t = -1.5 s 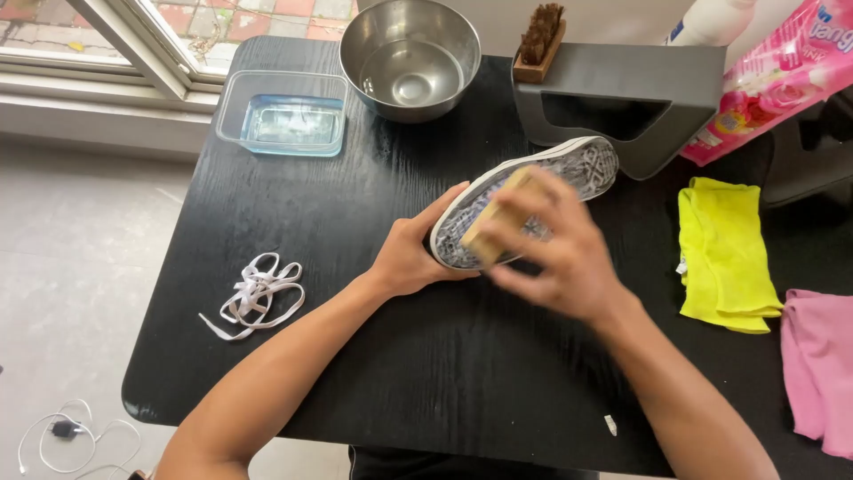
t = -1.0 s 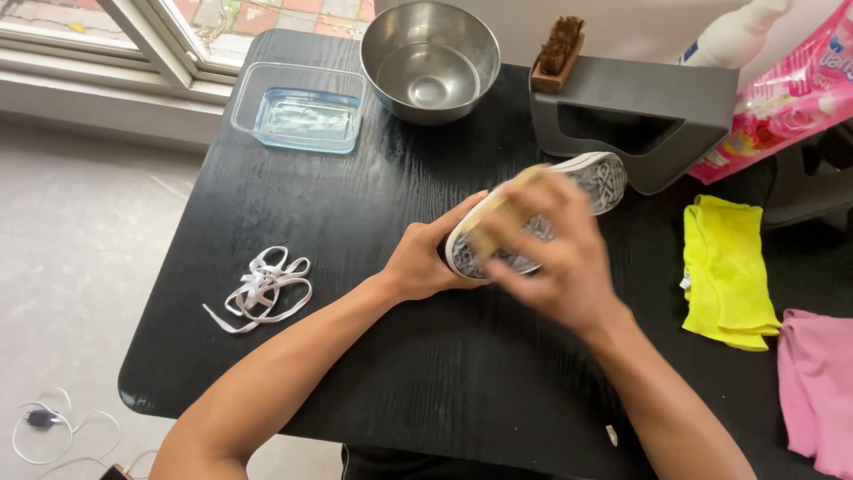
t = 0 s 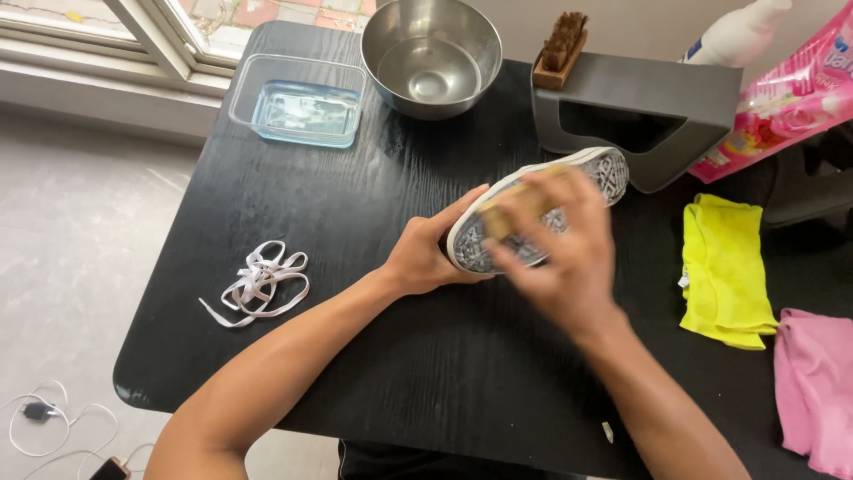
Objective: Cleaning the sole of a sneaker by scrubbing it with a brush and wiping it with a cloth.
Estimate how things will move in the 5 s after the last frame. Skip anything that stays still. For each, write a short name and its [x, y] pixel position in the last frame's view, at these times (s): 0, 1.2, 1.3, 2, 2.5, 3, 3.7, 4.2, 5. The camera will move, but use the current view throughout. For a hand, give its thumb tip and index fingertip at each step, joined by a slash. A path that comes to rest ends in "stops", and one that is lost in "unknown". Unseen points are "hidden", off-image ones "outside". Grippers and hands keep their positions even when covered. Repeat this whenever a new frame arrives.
wooden brush with blue bristles: [530, 203] [573, 235] [589, 224] [529, 199] [527, 235] [537, 264] [570, 167] [517, 210] [569, 210]
left hand: [492, 275]/[487, 185] [492, 271]/[482, 180] [491, 272]/[482, 181] [492, 272]/[480, 184] [490, 275]/[483, 185] [492, 273]/[480, 188] [497, 279]/[490, 189] [491, 276]/[485, 189] [488, 267]/[471, 177]
right hand: [489, 238]/[499, 206] [546, 269]/[567, 235] [562, 252]/[587, 219] [494, 235]/[505, 199] [487, 271]/[505, 240] [502, 302]/[520, 267] [537, 189]/[569, 151] [476, 254]/[489, 211] [540, 246]/[580, 215]

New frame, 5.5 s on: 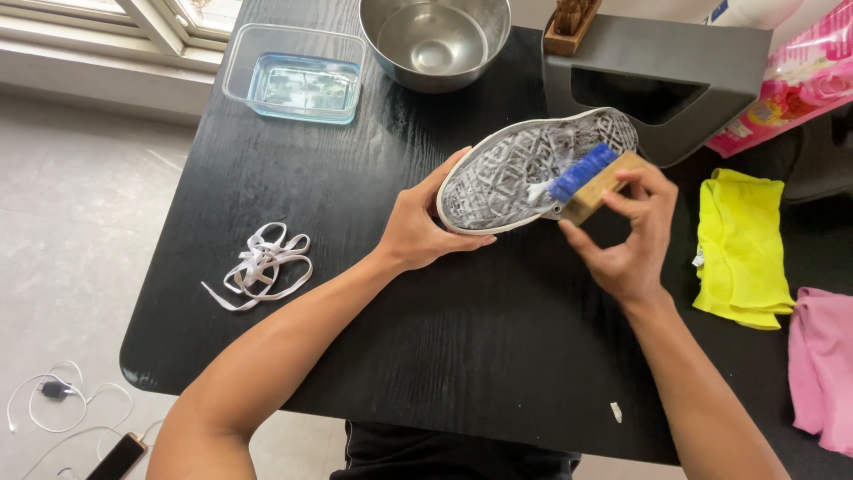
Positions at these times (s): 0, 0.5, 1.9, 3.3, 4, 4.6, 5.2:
white sneaker with patterned sole: [536, 168] [534, 173] [540, 183] stops
wooden brush with blue bristles: [597, 184] [553, 202] [526, 191] [552, 237] [560, 195] [548, 170] [546, 172]
left hand: [494, 241]/[471, 143] [495, 248]/[474, 151] [492, 258]/[480, 164] [493, 256]/[479, 164] [497, 256]/[487, 165] stops
right hand: [561, 223]/[608, 195] [523, 247]/[541, 198] [495, 231]/[499, 195] [515, 274]/[539, 245] [514, 233]/[541, 189] [498, 210]/[525, 167] [506, 215]/[523, 174]

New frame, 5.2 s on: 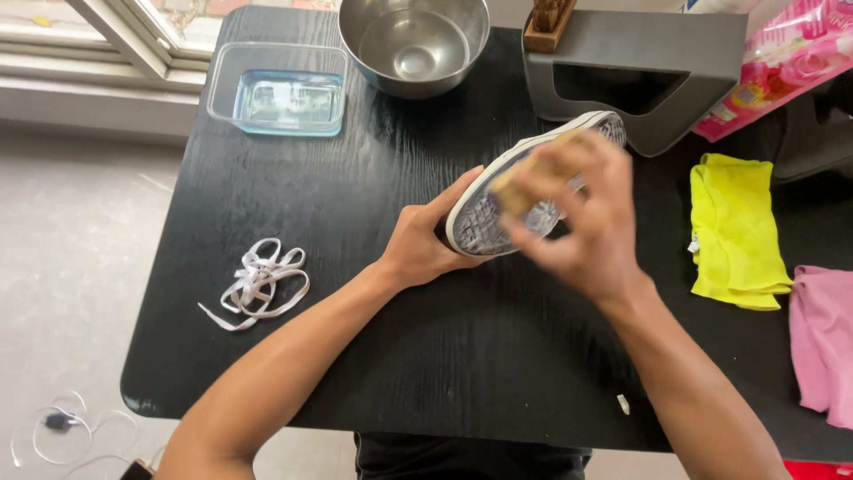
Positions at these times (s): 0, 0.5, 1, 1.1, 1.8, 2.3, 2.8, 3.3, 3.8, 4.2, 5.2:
wooden brush with blue bristles: [538, 172] [561, 191] [550, 225] [507, 245] [562, 197] [597, 166] [568, 193] [580, 172] [581, 171] [561, 161] [565, 155]
left hand: [493, 257]/[480, 169] [497, 250]/[483, 164] [496, 251]/[485, 169] [491, 251]/[478, 169] [475, 250]/[462, 160] [481, 251]/[470, 155] [479, 251]/[470, 157] [479, 257]/[475, 165] [484, 259]/[481, 166] [487, 260]/[483, 168] [482, 252]/[477, 163]
right hand: [502, 217]/[516, 175] [523, 231]/[546, 191] [509, 260]/[534, 226] [477, 283]/[481, 256] [527, 244]/[544, 204] [566, 197]/[587, 161] [541, 237]/[557, 201] [547, 209]/[575, 172] [545, 203]/[576, 169] [517, 198]/[548, 156] [523, 187]/[556, 146]

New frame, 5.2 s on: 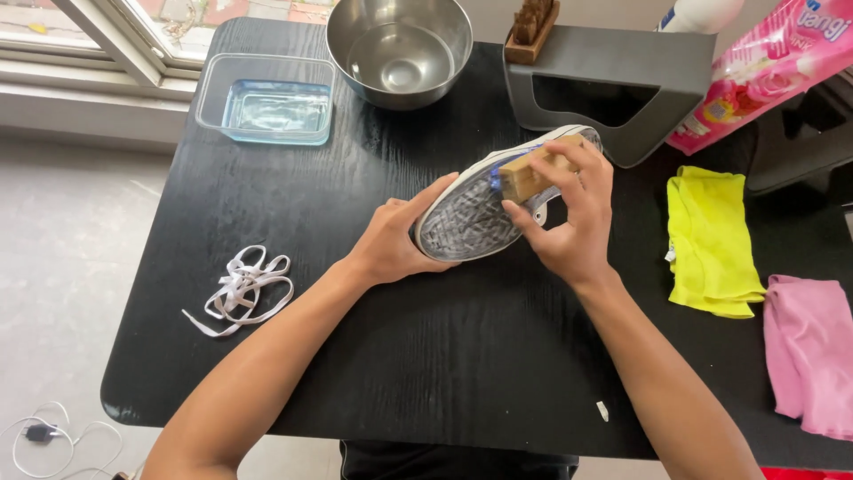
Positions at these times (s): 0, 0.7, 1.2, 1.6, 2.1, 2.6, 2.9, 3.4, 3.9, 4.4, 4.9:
white sneaker with patterned sole: [507, 195] [498, 187] [497, 184] [498, 188] [498, 194] [499, 191] [499, 191] [502, 189] [502, 189] [501, 187] [495, 181]
wooden brush with blue bristles: [540, 168] [556, 174] [588, 162] [599, 157] [542, 182] [577, 162] [574, 163] [548, 184] [551, 180] [567, 183] [582, 174]
left hand: [462, 262]/[457, 175] [444, 255]/[435, 166] [440, 255]/[427, 166] [441, 262]/[432, 176] [435, 268]/[426, 185] [439, 263]/[431, 179] [440, 262]/[433, 177] [440, 261]/[431, 174] [442, 259]/[434, 175] stops
right hand: [501, 198]/[530, 159] [524, 199]/[547, 166] [558, 180]/[584, 148] [574, 172]/[601, 141] [504, 219]/[526, 181] [538, 188]/[563, 154] [536, 192]/[558, 157] [539, 202]/[536, 175] [541, 198]/[541, 165] [572, 199]/[579, 151] [596, 182]/[588, 169]

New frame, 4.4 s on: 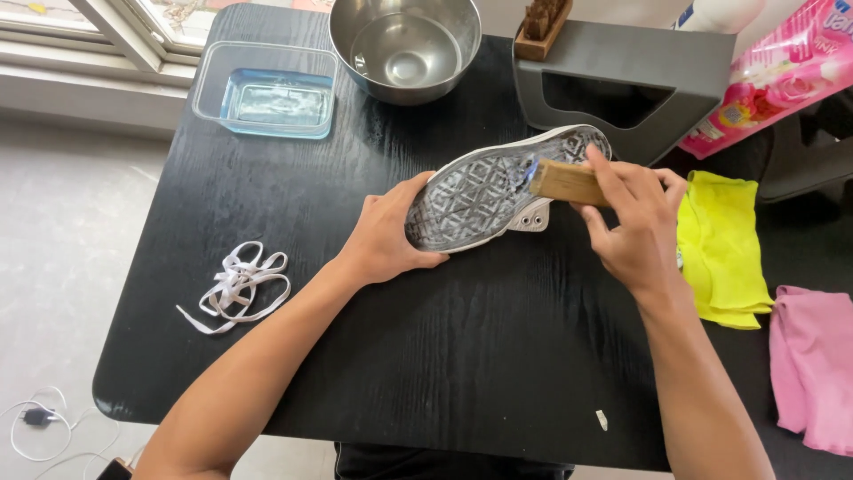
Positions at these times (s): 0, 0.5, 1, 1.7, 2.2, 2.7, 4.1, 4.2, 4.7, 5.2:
wooden brush with blue bristles: [574, 184] [590, 174] [576, 168] [569, 175] [578, 168] [574, 173] [563, 175] [571, 167] [581, 178] [562, 188]
right hand: [579, 200]/[588, 151] [604, 183]/[596, 170] [583, 184]/[587, 150] [580, 200]/[576, 164] [589, 197]/[588, 155] [577, 196]/[585, 156] [566, 195]/[571, 158] [573, 186]/[585, 151] [593, 199]/[587, 162] [572, 209]/[567, 174]

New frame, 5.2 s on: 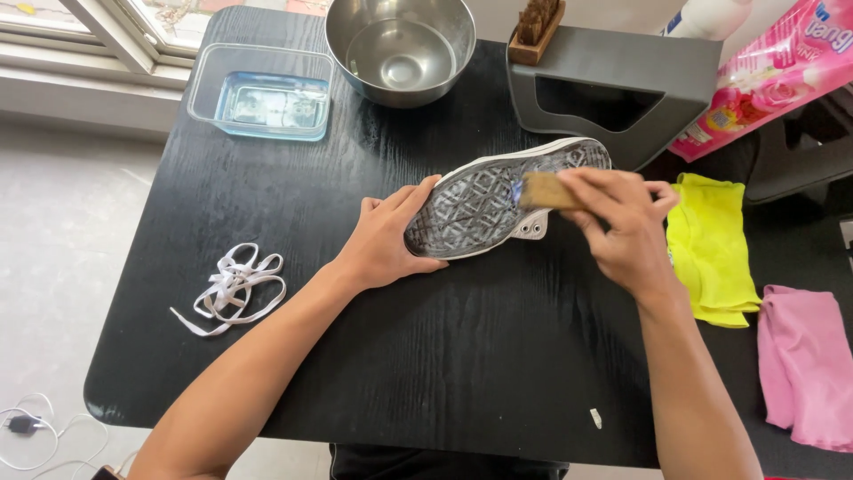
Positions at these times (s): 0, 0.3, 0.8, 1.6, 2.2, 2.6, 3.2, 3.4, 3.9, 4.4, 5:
wooden brush with blue bristles: [557, 191] [552, 186] [586, 181] [565, 179] [564, 185] [550, 200] [525, 189] [552, 181] [619, 163] [570, 179] [625, 170]
right hand: [567, 212]/[562, 178] [552, 212]/[562, 170] [585, 204]/[592, 163] [568, 192]/[570, 160] [580, 199]/[567, 169] [552, 218]/[548, 187] [517, 216]/[533, 174] [545, 203]/[564, 162] [608, 176]/[641, 143] [575, 195]/[577, 168] [633, 191]/[635, 155]

